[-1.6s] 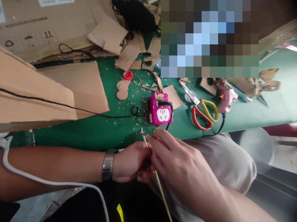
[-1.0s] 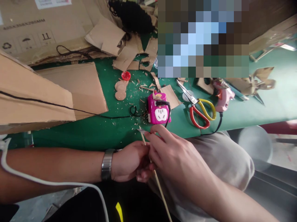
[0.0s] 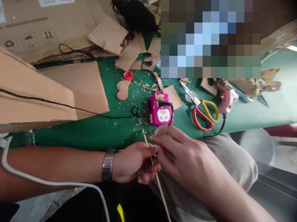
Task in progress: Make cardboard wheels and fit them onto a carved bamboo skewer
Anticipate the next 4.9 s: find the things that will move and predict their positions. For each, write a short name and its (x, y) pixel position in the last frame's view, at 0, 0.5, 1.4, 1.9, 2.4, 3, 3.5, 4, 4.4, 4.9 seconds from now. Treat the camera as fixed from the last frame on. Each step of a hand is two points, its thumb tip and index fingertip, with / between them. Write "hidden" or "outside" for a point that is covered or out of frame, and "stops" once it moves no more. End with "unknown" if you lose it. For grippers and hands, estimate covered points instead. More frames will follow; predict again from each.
red utility knife: (151, 136) (151, 133) (150, 137) (152, 133) (151, 136) (150, 138) (151, 135) (157, 138) (167, 135) (194, 107)
left hand: (164, 149)/(157, 158) (166, 149)/(157, 159) (163, 149)/(156, 162) (165, 149)/(157, 160) (164, 149)/(155, 165) (168, 146)/(157, 165) (163, 152)/(156, 167) (164, 148)/(159, 163) (163, 152)/(165, 170) (157, 167)/(164, 174)
right hand: (161, 145)/(153, 143) (160, 142)/(152, 140) (158, 149)/(154, 151) (161, 144)/(153, 141) (158, 147)/(150, 144) (161, 148)/(153, 146) (156, 150)/(153, 152) (160, 141)/(152, 138) (166, 136)/(155, 128) (192, 112)/(191, 96)

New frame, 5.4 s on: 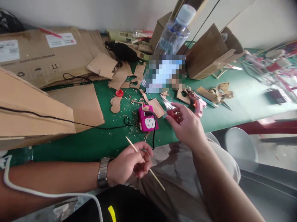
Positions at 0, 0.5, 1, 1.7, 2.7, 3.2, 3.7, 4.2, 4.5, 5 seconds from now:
bamboo skewer: (146, 164) (145, 173) (141, 180) (140, 176) (148, 174) (150, 170) (144, 160) (144, 161) (145, 161) (147, 176)
larger cardboard disc: (116, 102) (116, 102) (116, 102) (119, 95) (172, 105) (172, 105) (165, 108) (159, 110) (160, 110) (148, 106)
medium cardboard disc: (115, 109) (115, 109) (115, 109) (118, 97) hidden hidden hidden hidden hidden hidden
left hand: (146, 163)/(150, 155) (153, 147)/(152, 168) (155, 166)/(146, 183) (154, 160)/(146, 177) (156, 200)/(156, 186) (155, 195)/(156, 179) (149, 158)/(147, 154) (147, 159)/(146, 154) (147, 160)/(147, 155) (149, 183)/(154, 177)
right hand: (168, 115)/(170, 103) (166, 113)/(167, 104) (122, 113)/(115, 102) (117, 98)/(109, 90) (165, 107)/(161, 103) (165, 108)/(161, 102) unknown

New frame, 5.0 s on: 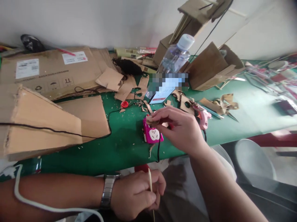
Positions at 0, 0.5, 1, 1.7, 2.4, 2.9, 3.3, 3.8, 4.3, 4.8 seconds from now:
bamboo skewer: (152, 194) (147, 198) (146, 192) (145, 192) (145, 190) (143, 187) (141, 186) (139, 187) (138, 185) (137, 184)
larger cardboard disc: (152, 120) (123, 137) (122, 134) (121, 137) (121, 137) (126, 133) (148, 133) (140, 142) stops
left hand: (154, 202)/(159, 196) (156, 197)/(155, 205) (155, 187)/(154, 197) (155, 181)/(153, 191) (154, 181)/(153, 191) (150, 168)/(152, 189) (145, 158)/(150, 181) (144, 156)/(151, 178) (141, 150)/(148, 173) (141, 150)/(146, 175)
right hand: (154, 123)/(152, 122) (125, 137)/(122, 138) (124, 135)/(121, 134) (125, 143)/(119, 139) (121, 145)/(115, 137) (120, 142)/(123, 131) (148, 134)/(139, 125) (141, 140)/(132, 142) stops

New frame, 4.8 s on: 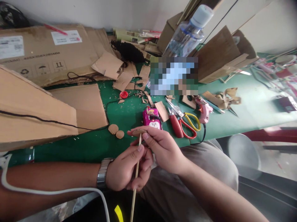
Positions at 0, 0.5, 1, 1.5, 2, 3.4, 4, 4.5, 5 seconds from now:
bamboo skewer: (136, 176) (136, 176) (134, 176) (134, 176) (133, 176) (138, 178) (139, 181) (139, 181) (146, 186)
larger cardboard disc: (140, 132) (140, 130) (140, 132) (140, 134) (140, 134) (130, 124) stops
left hand: (141, 142)/(146, 168) (140, 141)/(145, 166) (140, 141)/(144, 167) (141, 141)/(141, 167) (141, 141)/(140, 166) (151, 166)/(141, 189) (153, 166)/(138, 192) (154, 156)/(146, 180) (151, 150)/(149, 175)
right hand: (141, 132)/(131, 132) (141, 132)/(131, 130) (141, 133)/(131, 130) (141, 135)/(131, 131) (142, 135)/(131, 131) (140, 141)/(128, 138) (147, 154)/(146, 154) (180, 120)/(179, 124) (176, 123)/(174, 113)

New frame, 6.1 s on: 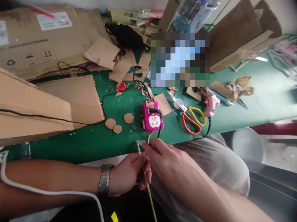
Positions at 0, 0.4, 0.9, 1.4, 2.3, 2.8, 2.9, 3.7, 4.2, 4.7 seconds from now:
left hand: (151, 148)/(147, 169) (152, 149)/(148, 168) (152, 149)/(148, 168) (154, 150)/(147, 168) (153, 148)/(147, 168) (153, 150)/(146, 166) (152, 151)/(146, 166) (150, 153)/(148, 169) (147, 155)/(146, 167) (151, 155)/(148, 172)
right hand: (154, 158)/(144, 148) (154, 161)/(145, 153) (154, 159)/(144, 146) (153, 155)/(146, 149) (153, 159)/(148, 154) (154, 162)/(153, 160) (154, 163)/(151, 160) (152, 157)/(143, 147) (153, 163)/(150, 159) (153, 160)/(143, 147)

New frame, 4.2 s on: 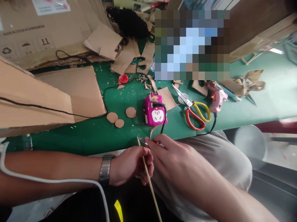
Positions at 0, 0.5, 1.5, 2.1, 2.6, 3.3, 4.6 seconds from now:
red utility knife: (152, 144) (151, 142) (148, 139) (150, 144) stops
left hand: (150, 150)/(148, 162) (155, 150)/(150, 167) (154, 169)/(153, 173) (152, 168)/(154, 185) (159, 163)/(154, 184) (161, 166)/(153, 184) (159, 165)/(153, 190)
right hand: (155, 158)/(152, 154) (156, 155)/(145, 142) (158, 150)/(149, 143) (149, 159)/(144, 148) (155, 151)/(147, 145) (154, 157)/(148, 150) (152, 157)/(150, 153)

